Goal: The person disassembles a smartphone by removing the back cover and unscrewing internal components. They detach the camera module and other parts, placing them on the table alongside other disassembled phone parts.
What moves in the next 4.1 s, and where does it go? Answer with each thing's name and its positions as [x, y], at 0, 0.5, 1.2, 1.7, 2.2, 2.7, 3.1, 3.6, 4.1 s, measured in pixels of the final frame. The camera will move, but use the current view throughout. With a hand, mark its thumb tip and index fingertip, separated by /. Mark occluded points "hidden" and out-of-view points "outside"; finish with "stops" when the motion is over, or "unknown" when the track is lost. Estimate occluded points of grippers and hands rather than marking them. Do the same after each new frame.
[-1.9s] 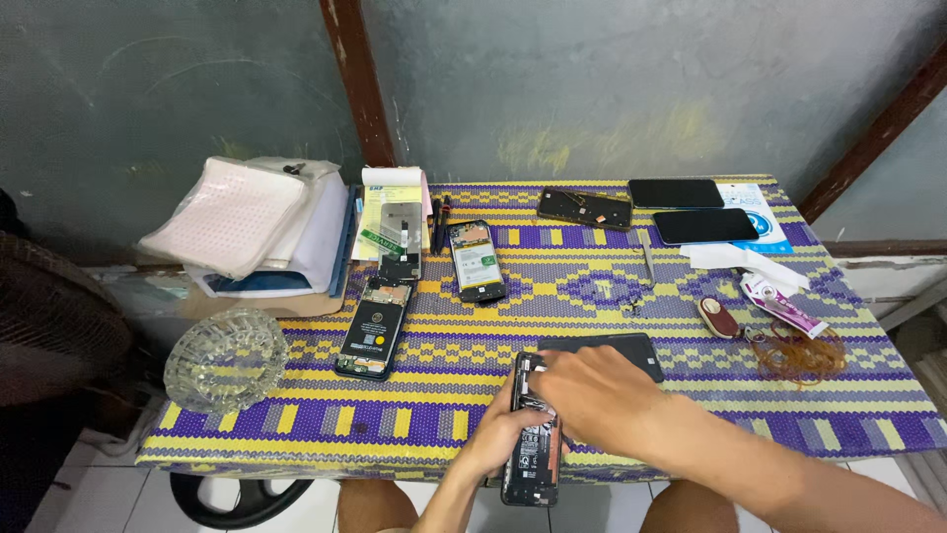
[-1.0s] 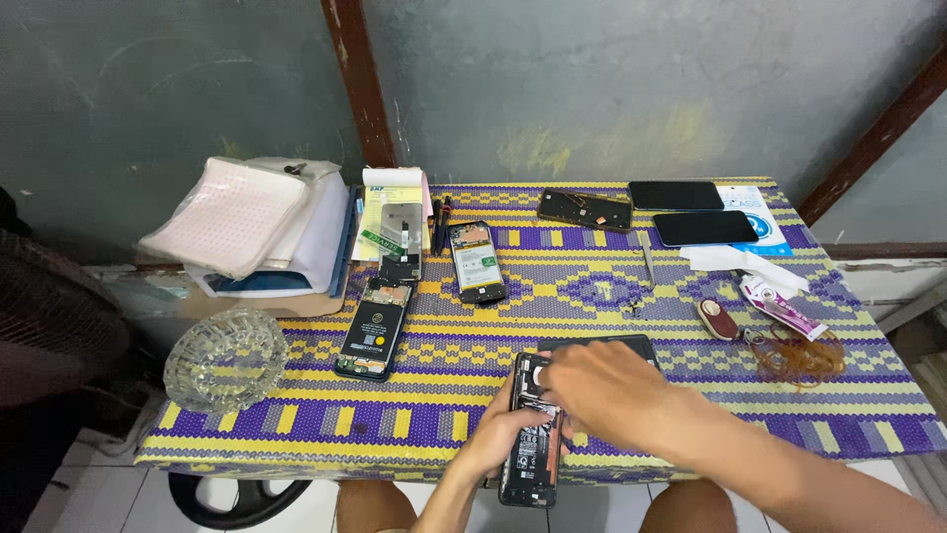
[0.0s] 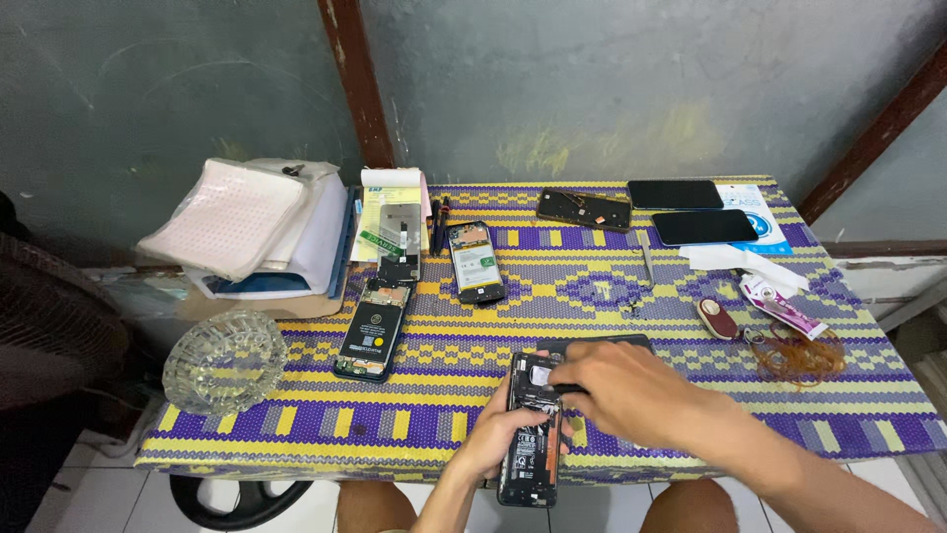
small black screwdriver: [568, 388] [662, 380] hidden hidden [618, 408] [619, 407] [621, 405] [617, 389] [618, 390]
right hand: [570, 405]/[565, 409] [656, 387]/[630, 368] [643, 426]/[599, 382] [651, 405]/[615, 353] [620, 423]/[609, 399] [619, 423]/[606, 398] [620, 420]/[609, 395] [616, 406]/[608, 376] [615, 406]/[606, 380]

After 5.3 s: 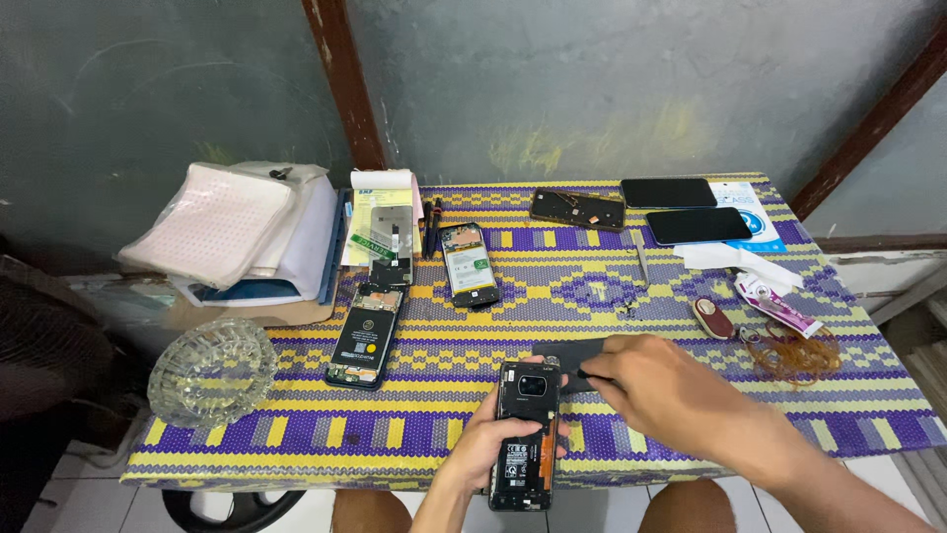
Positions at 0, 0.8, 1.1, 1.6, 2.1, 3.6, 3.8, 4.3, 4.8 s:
small black screwdriver: [589, 376] hidden hidden [626, 382] [597, 391] [569, 374] [571, 374] [618, 363] hidden
black inner camera cover plate: [530, 389] [513, 378] stops
left hand: [542, 434]/[542, 365] [529, 419]/[524, 374] [529, 419]/[523, 368] [530, 421]/[526, 365] [530, 421]/[529, 373] [535, 424]/[529, 369] [534, 424]/[528, 366] [533, 420]/[531, 396] [531, 418]/[530, 383]
right hand: [591, 388]/[583, 392] [650, 417]/[602, 371] [648, 419]/[587, 369] [617, 399]/[593, 369] [596, 407]/[575, 381] [570, 385]/[595, 411] [578, 387]/[591, 407] [626, 382]/[600, 359] [648, 391]/[577, 358]

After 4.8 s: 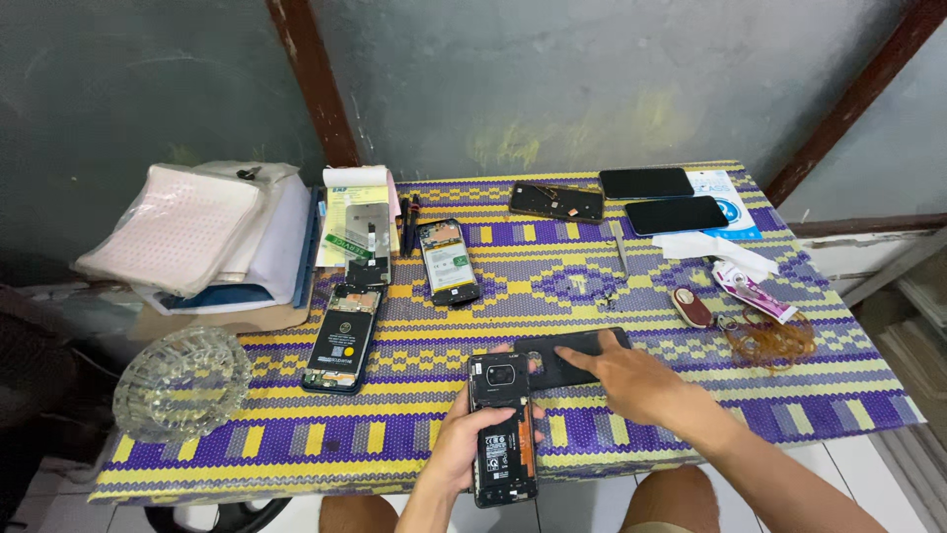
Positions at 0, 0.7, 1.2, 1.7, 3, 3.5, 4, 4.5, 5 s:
small black screwdriver: hidden hidden [585, 327] [704, 325] [676, 355] stops
left hand: [513, 417]/[512, 381] [513, 416]/[506, 365] [513, 415]/[512, 385] [511, 411]/[505, 369] [467, 376]/[518, 366] [468, 380]/[527, 381] [504, 405]/[511, 378] [466, 370]/[510, 354] [468, 371]/[505, 355]
right hand: [630, 385]/[558, 353] [628, 380]/[560, 344] [570, 356]/[583, 353] [691, 339]/[694, 318] [524, 454]/[553, 377] [518, 407]/[513, 391] [524, 413]/[508, 396] [545, 446]/[517, 395] [527, 424]/[514, 400]

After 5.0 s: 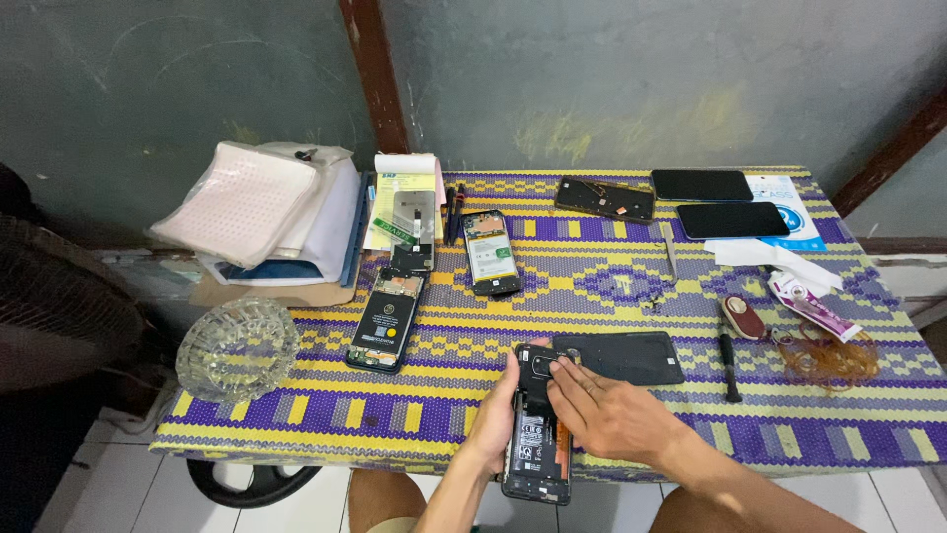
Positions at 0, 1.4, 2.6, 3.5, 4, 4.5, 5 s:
opened smartphone with black battery and orange strip: [540, 425] [544, 430] [546, 431] [545, 435] [550, 425] [558, 435] [577, 443]
black inner camera cover plate: [543, 370] [562, 341] [564, 333] [515, 320] [587, 375] [596, 404] [610, 416]
left hand: [510, 360]/[547, 347] [550, 386]/[531, 357] [553, 385]/[525, 362] [561, 402]/[565, 369] [537, 381]/[560, 387] [583, 401]/[580, 423] [596, 408]/[594, 428]
right hand: [566, 419]/[554, 393] [590, 354]/[568, 337] [573, 332]/[566, 341] [548, 317]/[522, 308] [620, 407]/[604, 391] [627, 394]/[622, 369] [643, 395]/[632, 392]

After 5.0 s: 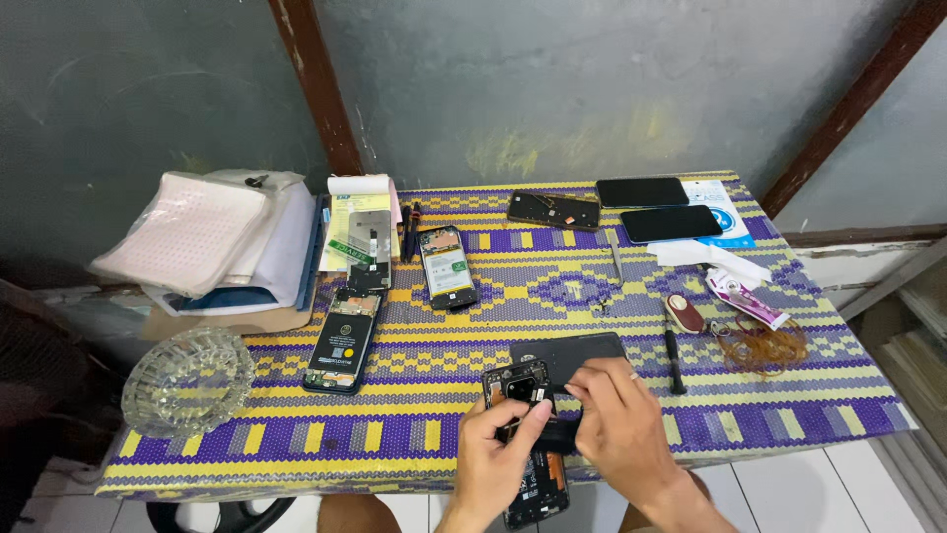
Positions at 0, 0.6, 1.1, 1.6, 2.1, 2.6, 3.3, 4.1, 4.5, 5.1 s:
opened smartphone with black battery and orange strip: [530, 449] [537, 457] [533, 457] [531, 450] [531, 449] [527, 450] [507, 441] [490, 443] stops
black inner camera cover plate: [559, 419] [570, 425] [569, 432] [557, 430] [558, 435] [561, 431] [537, 401] [513, 396] stops
left hand: [545, 413]/[546, 433] [550, 421]/[549, 442] [554, 424]/[552, 443] [551, 430]/[545, 441] [555, 432]/[551, 441] [550, 428]/[544, 446] [514, 398]/[524, 415] [493, 399]/[504, 408] [495, 402]/[506, 415] [495, 398]/[504, 421]
right hand: [588, 396]/[579, 394] [637, 379]/[625, 395] [559, 404]/[552, 397] [584, 410]/[558, 401] [574, 407]/[564, 404] [595, 384]/[585, 391] [581, 346]/[573, 358] [541, 380]/[531, 376] [553, 373]/[541, 376] [556, 374]/[554, 388]

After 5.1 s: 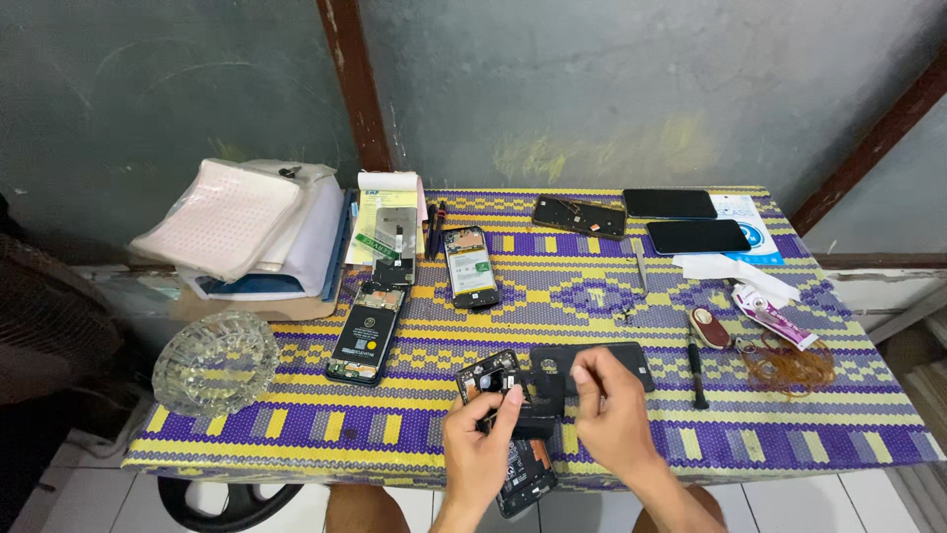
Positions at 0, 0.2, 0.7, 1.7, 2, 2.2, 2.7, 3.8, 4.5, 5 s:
opened smartphone with black battery and orange strip: [511, 438] [510, 438] [503, 435] [514, 430] [511, 430] [510, 428] [516, 429] [507, 437] [435, 455] [502, 426]
black inner camera cover plate: [539, 398] [535, 396] [524, 390] [537, 387] [534, 387] [532, 387] [540, 391] [532, 396] [488, 369] hidden
left hand: [519, 398]/[526, 422] [513, 396]/[522, 416] [501, 391]/[512, 397] [516, 396]/[520, 407] [511, 395]/[522, 400] [509, 394]/[519, 402] [521, 401]/[524, 410] [507, 400]/[525, 409] [418, 411]/[442, 406] [516, 405]/[442, 339]
right hand: [580, 379]/[577, 393] [587, 374]/[581, 389] [626, 304]/[621, 300] [569, 370]/[571, 387] [586, 365]/[583, 383] [574, 375]/[560, 373] [578, 384]/[570, 387] [558, 396]/[555, 392] [509, 364]/[501, 341] [529, 472]/[535, 475]

